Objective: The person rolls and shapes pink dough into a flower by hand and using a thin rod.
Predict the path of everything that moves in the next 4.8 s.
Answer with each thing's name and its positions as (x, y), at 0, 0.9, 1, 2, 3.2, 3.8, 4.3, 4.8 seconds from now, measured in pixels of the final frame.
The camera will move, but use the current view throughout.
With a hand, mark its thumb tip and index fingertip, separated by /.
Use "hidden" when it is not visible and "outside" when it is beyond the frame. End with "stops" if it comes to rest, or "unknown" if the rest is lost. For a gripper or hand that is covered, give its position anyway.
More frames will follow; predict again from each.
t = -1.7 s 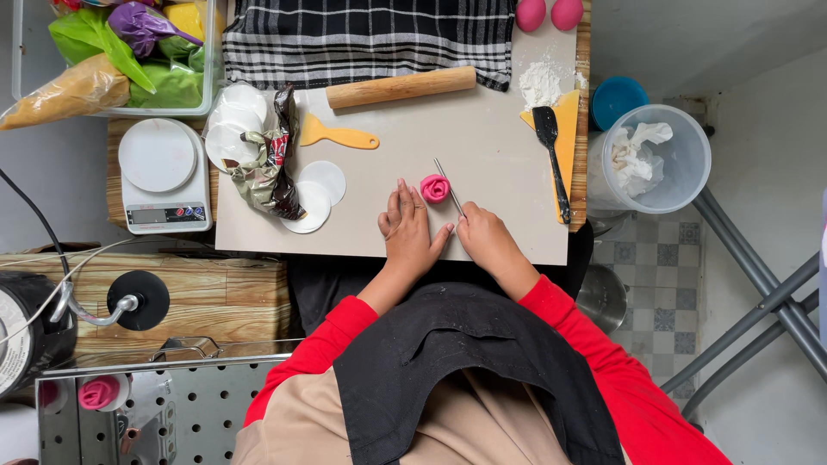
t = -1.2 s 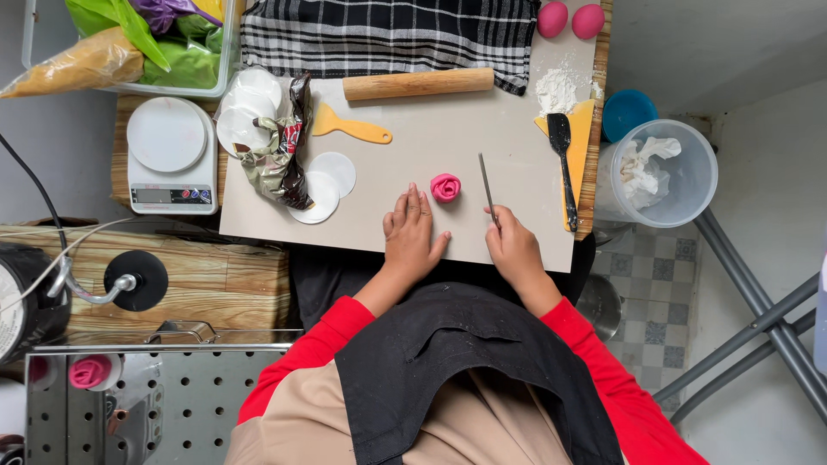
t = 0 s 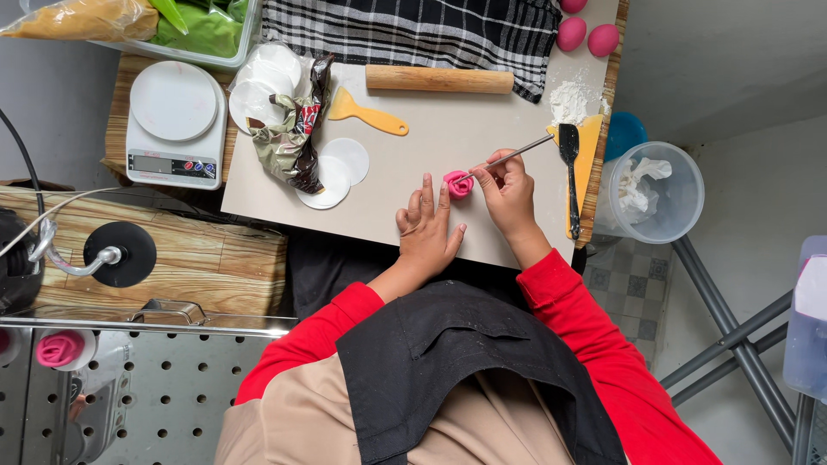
thin metal rod: (507, 158) (510, 189) (507, 190) (504, 177) (500, 197) (483, 242) (559, 232) (568, 237)
left hand: (463, 228)/(445, 186) (439, 198)/(438, 183) (440, 200)/(441, 187) (449, 208)/(447, 183) (462, 229)/(447, 188) (446, 217)/(440, 187) (449, 213)/(469, 145) (465, 196)/(455, 145)
right hand: (477, 166)/(491, 162) (506, 194)/(490, 185) (507, 193)/(491, 185) (505, 175)/(490, 178) (501, 200)/(488, 195) (480, 254)/(468, 246) (558, 240)/(544, 226) (572, 242)/(547, 234)

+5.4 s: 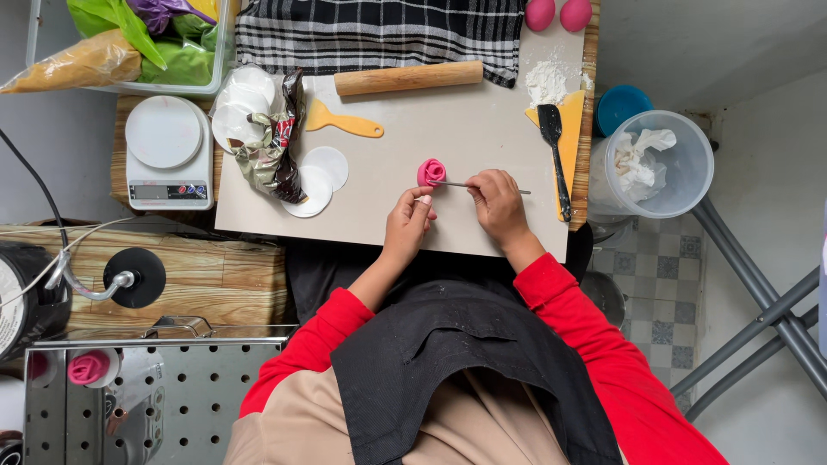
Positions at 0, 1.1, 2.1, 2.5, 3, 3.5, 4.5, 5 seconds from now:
thin metal rod: (485, 187) (474, 196) (474, 197) (494, 194) (504, 177) (505, 168) (499, 167) (497, 169)
left hand: (425, 198)/(430, 189) (416, 195)/(432, 188) (414, 196)/(430, 189) (415, 207)/(422, 197) (430, 201)/(412, 139) (431, 193)/(422, 134) stops
right hand: (466, 186)/(468, 182) (461, 194)/(461, 193) (461, 196)/(462, 195) (485, 195)/(482, 189) (512, 174)/(513, 172) (518, 162)/(520, 162) (506, 162)/(509, 163) (502, 164)/(505, 165)

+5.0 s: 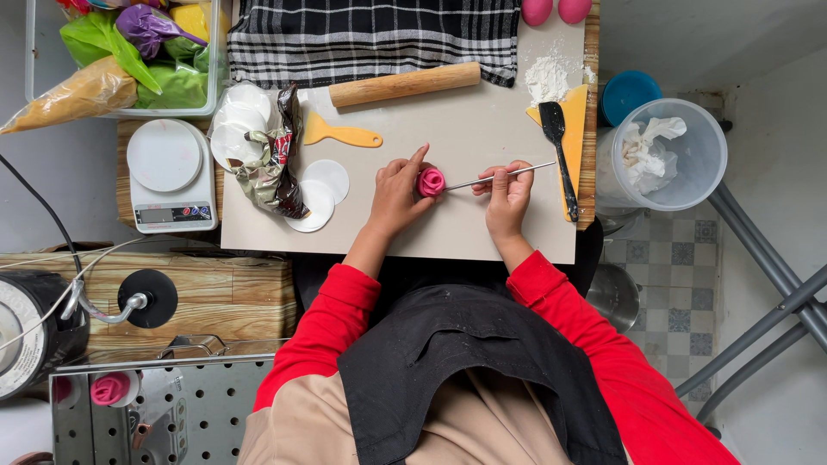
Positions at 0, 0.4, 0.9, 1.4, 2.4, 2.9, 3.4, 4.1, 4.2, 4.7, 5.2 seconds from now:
pink dough rose: (430, 182) (431, 183) (430, 182) (428, 184) (428, 184) (441, 172) (422, 194) (422, 191) (421, 191) (419, 191) (356, 199)
thin metal rod: (500, 176) (500, 177) (498, 178) (498, 175) (481, 165) stops
round white paper liner: (326, 182) (326, 182) (326, 182) (327, 182) (375, 191) (398, 194) (424, 197) (421, 197) (421, 196) (419, 195) (356, 204)
left hand: (438, 201)/(426, 145) (440, 201)/(425, 145) (438, 206)/(423, 145) (335, 186)/(315, 145) (363, 178)/(362, 176) (375, 187)/(384, 183) (403, 188)/(413, 179) (404, 187)/(415, 180) (404, 188)/(415, 179) (404, 188)/(412, 177) (337, 203)/(343, 188)
right hand: (505, 170)/(508, 170) (503, 172)/(508, 172) (501, 171)/(506, 172) (501, 162)/(491, 147) (421, 219)/(437, 149) (431, 186)/(467, 126) (413, 213)/(426, 150) (414, 222)/(444, 154) (418, 221)/(453, 158) (433, 211)/(469, 158) (409, 188)/(403, 172)

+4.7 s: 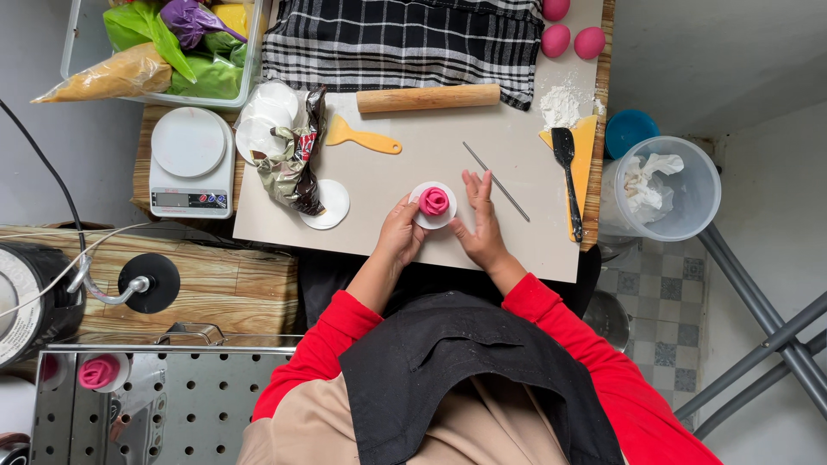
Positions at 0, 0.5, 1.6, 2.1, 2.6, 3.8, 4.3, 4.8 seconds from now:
pink dough rose: (433, 201) (373, 203) (393, 203) (377, 176) (369, 168) stops
round white paper liner: (433, 205) (372, 207) (393, 204) (376, 178) (368, 175) stops
pink dough ball: (589, 43) (589, 43) (589, 43) (589, 43) (589, 43) (589, 43) (587, 40) (617, 42)
left hand: (419, 197)/(427, 187) (354, 204)/(361, 191) (379, 198)/(387, 187) (362, 177)/(363, 163) (351, 193)/(330, 166) (381, 217)/(344, 185) stops
right hand: (449, 220)/(487, 173) (428, 196)/(423, 180) (394, 230)/(399, 176) (387, 176)/(384, 154) (385, 165)/(383, 146) (485, 134)/(482, 116) (564, 58)/(590, 16) (617, 28)/(631, 24)

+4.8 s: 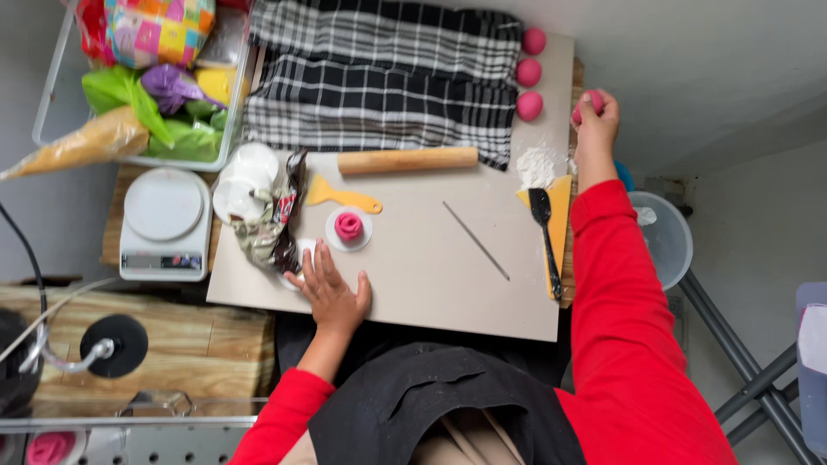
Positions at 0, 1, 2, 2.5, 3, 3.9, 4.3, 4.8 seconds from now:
thin metal rod: (476, 240) (476, 240) (476, 240) (476, 240) (476, 240) (486, 211) (493, 205) (493, 205)
pink dough ball: (588, 106) (461, 218) (540, 139) (556, 152) (524, 197) (443, 265) stops
wooden rolling pin: (407, 160) (407, 160) (407, 160) (407, 160) (407, 160) (407, 160) (410, 161) (446, 259)
left hand: (360, 274)/(325, 247) (365, 277)/(330, 249) (361, 277)/(328, 248) (362, 277)/(329, 246) (365, 277)/(332, 249) (366, 277)/(332, 249) (364, 276)/(330, 249) (412, 260)/(414, 233)
right hand: (586, 94)/(599, 90) (456, 229)/(455, 205) (530, 146)/(536, 127) (548, 159)/(554, 142) (539, 193)/(528, 182) (483, 226)/(468, 224) (429, 174)/(422, 149) (474, 271)/(475, 245)

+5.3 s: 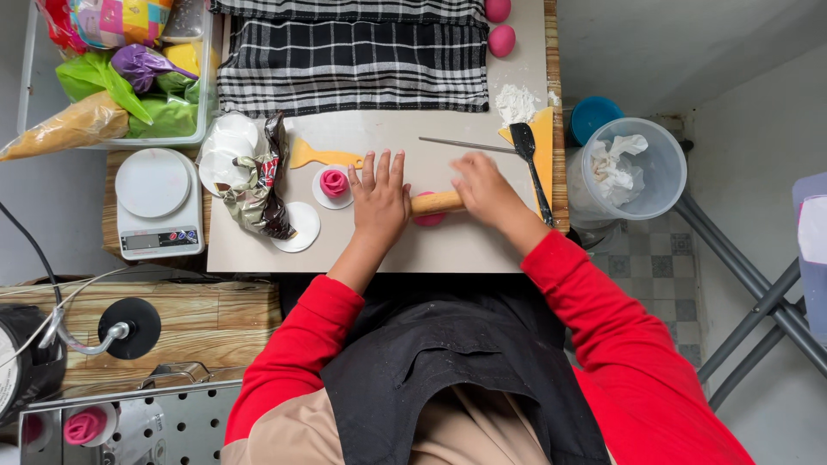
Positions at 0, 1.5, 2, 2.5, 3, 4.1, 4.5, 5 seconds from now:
wooden rolling pin: (434, 203) (431, 189) (436, 229) (493, 219) (501, 220) (431, 194) (437, 214) (428, 175)
left hand: (406, 187)/(400, 153) (413, 164)/(398, 127) (422, 243)/(415, 213) (436, 196)/(432, 190) (448, 195)/(445, 193) (402, 187)/(394, 153) (415, 233)/(404, 198) (402, 152)/(386, 114)
right hand: (454, 182)/(452, 165) (438, 164)/(448, 126) (459, 241)/(450, 219) (506, 230)/(520, 211) (513, 234)/(527, 214) (452, 172)/(453, 142) (457, 219)/(461, 184) (436, 144)/(443, 99)

